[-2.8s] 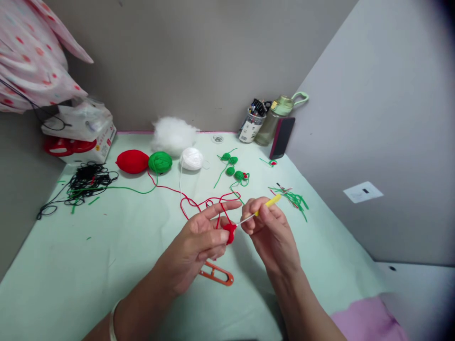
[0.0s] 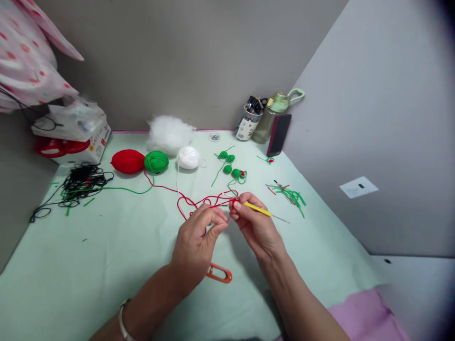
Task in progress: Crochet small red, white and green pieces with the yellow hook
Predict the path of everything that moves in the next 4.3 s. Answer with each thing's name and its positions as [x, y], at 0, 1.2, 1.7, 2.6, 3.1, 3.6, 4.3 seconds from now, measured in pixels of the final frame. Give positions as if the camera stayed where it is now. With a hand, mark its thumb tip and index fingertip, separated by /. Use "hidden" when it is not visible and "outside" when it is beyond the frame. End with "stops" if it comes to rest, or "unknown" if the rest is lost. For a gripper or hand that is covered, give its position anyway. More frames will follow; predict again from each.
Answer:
yellow crochet hook: [257, 208] [249, 220] [245, 209] [247, 214] [230, 242] [195, 235] [191, 231]
small red crochet piece: [233, 204] [220, 213] [220, 212] [220, 214] [215, 215] [206, 212] [203, 212]
left hand: [222, 219]/[224, 233] [219, 211]/[217, 216] [220, 212]/[218, 216] [218, 226]/[213, 238] [215, 206]/[212, 216] [211, 202]/[206, 211] [206, 201]/[201, 200]
right hand: [231, 204]/[240, 206] [219, 217]/[227, 212] [223, 210]/[229, 208] [218, 212]/[230, 210] [221, 217]/[210, 214] [212, 222]/[196, 214] [210, 215]/[208, 216]

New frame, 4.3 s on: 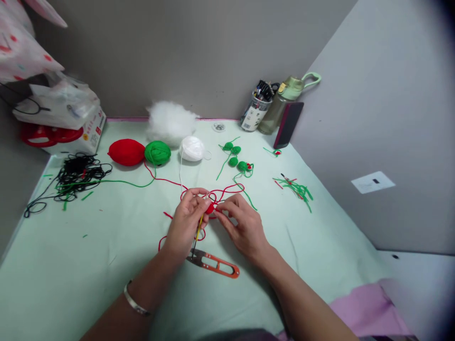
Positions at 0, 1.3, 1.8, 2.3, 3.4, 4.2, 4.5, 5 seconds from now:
yellow crochet hook: [199, 228] [211, 230] [212, 236] [213, 236] [208, 229] [204, 234] [202, 234] [196, 240]
small red crochet piece: [210, 208] [215, 204] [220, 211] [222, 214] [218, 206] [220, 209] [215, 211] [210, 207]
left hand: [215, 197]/[208, 195] [217, 208]/[213, 205] [218, 212]/[219, 213] [221, 211]/[222, 212] [219, 205]/[217, 207] [222, 208]/[215, 208] [221, 209]/[211, 209] [215, 205]/[201, 207]
right hand: [218, 211]/[216, 212] [224, 210]/[212, 211] [222, 207]/[220, 211] [220, 209]/[224, 211] [220, 209]/[219, 208] [222, 206]/[221, 211] [222, 209]/[220, 215] [232, 201]/[230, 207]

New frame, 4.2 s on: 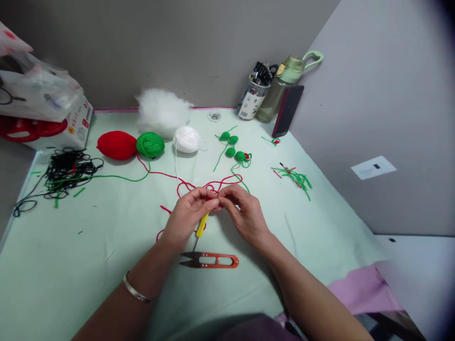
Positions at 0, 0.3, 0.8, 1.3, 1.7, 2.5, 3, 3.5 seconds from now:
yellow crochet hook: [202, 225] [200, 226] [193, 232] [182, 220] [187, 219] [191, 219] [199, 220] [259, 227]
small red crochet piece: [218, 200] [213, 202] [207, 198] [189, 186] [196, 187] [198, 188] [201, 192] [228, 215]
orange thread snips: [210, 260] [210, 260] [210, 260] [203, 257] [224, 196] [232, 215] [232, 231] [231, 247]
short red yarn scrap: hidden hidden [220, 193] [197, 175] [204, 176] hidden hidden hidden
left hand: [219, 199]/[213, 199] [219, 200]/[208, 200] [212, 196]/[198, 199] [195, 184]/[181, 190] [201, 186]/[191, 189] [200, 186]/[192, 189] [203, 189]/[196, 183] [242, 204]/[236, 202]
right hand: [220, 197]/[219, 202] [220, 200]/[218, 206] [230, 191]/[228, 197] [211, 259]/[208, 258] [221, 197]/[215, 205] [222, 224]/[221, 221] [209, 235]/[190, 235] [240, 216]/[228, 209]

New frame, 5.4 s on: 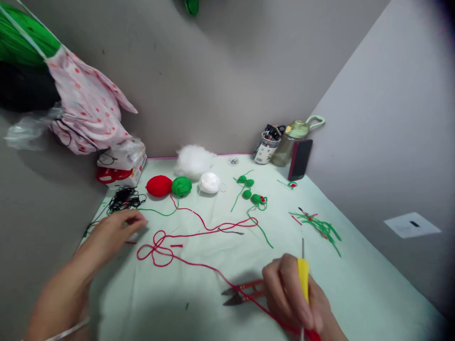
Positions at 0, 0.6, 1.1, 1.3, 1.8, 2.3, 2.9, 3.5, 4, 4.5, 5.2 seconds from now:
yellow crochet hook: [304, 281] [254, 253] [255, 251] [250, 259] [264, 251] [288, 268] [298, 283] [302, 247] [310, 259] [299, 254] [301, 241]
small red crochet piece: [311, 334] [252, 276] [251, 276] [244, 294] [251, 279] [250, 264] [252, 265] [243, 258] [246, 257] [254, 265] [252, 267]
white yarn strand: [192, 210] [221, 216] [225, 224] [230, 245] [233, 241] [231, 234] [231, 235] [229, 232] [221, 229] stops
left hand: [152, 221]/[147, 226] [224, 244]/[221, 251] [232, 246]/[220, 253] [233, 241]/[234, 245] [238, 250]/[254, 247] [247, 247]/[244, 228] [257, 258]/[253, 232] [246, 247]/[248, 231] [250, 251]/[252, 234] [257, 258]/[256, 239] [254, 259]/[257, 244]
right hand: [317, 329]/[310, 327] [246, 261]/[240, 261] [241, 262]/[240, 264] [233, 280]/[237, 285] [242, 262]/[241, 265] [252, 256]/[248, 252] [258, 259]/[252, 254] [278, 242]/[269, 252] [274, 249]/[264, 248] [272, 249]/[264, 251] [283, 240]/[274, 249]

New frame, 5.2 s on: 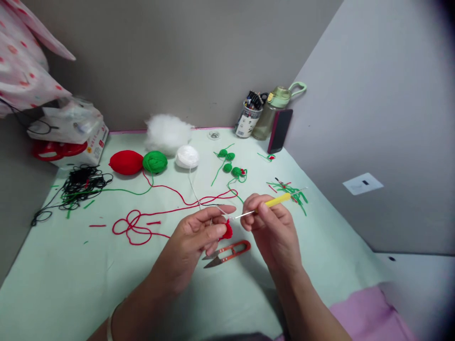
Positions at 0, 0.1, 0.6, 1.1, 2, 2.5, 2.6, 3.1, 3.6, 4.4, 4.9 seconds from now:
yellow crochet hook: [275, 201] [273, 212] [273, 201] [282, 220] [276, 246] [271, 244] [267, 240] [259, 213] [264, 207] [262, 210] [259, 210]
small red crochet piece: [227, 231] [231, 230] [226, 225] [225, 224] [220, 221] [221, 223] [221, 223] [225, 221] [224, 218] [231, 230] [234, 234]
white yarn strand: [199, 204] [199, 203] [198, 203] [198, 202] [196, 201] [197, 202] [196, 202] [196, 201] [197, 201] [202, 199] [209, 205]
left hand: [230, 223]/[233, 210] [233, 226]/[232, 204] [229, 221]/[226, 201] [229, 219]/[226, 202] [226, 218]/[221, 199] [229, 221]/[223, 201] [230, 222]/[224, 200] [232, 227]/[223, 195] [226, 219]/[222, 196] [214, 213]/[217, 200] [222, 225]/[228, 210]
right hand: [258, 203]/[250, 212] [246, 215]/[238, 216] [254, 203]/[244, 212] [251, 218]/[238, 222] [239, 228]/[226, 229] [236, 227]/[225, 230] [235, 226]/[224, 226] [234, 215]/[226, 214] [241, 209]/[231, 210] [229, 222]/[236, 223] [234, 229]/[242, 228]

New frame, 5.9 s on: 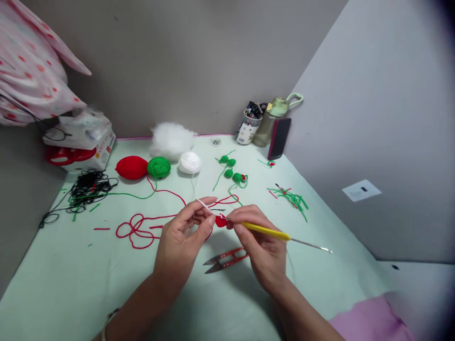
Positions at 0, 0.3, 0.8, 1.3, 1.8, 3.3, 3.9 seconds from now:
yellow crochet hook: [266, 231] [265, 234] [263, 253] [260, 260] [252, 273] [266, 232] [271, 213]
small red crochet piece: [222, 222] [225, 220] [222, 221] [221, 222] [228, 229] [226, 228] [218, 232]
left hand: [215, 214]/[215, 201] [222, 217]/[222, 205] [219, 214]/[218, 202] [220, 220]/[217, 202] [229, 223]/[225, 199] [229, 225]/[228, 204] [224, 217]/[224, 203]
right hand: [234, 224]/[229, 221] [234, 224]/[226, 221] [236, 230]/[223, 224] [235, 234]/[222, 228] [229, 239]/[217, 234] [236, 221]/[227, 223] [249, 212]/[241, 216]

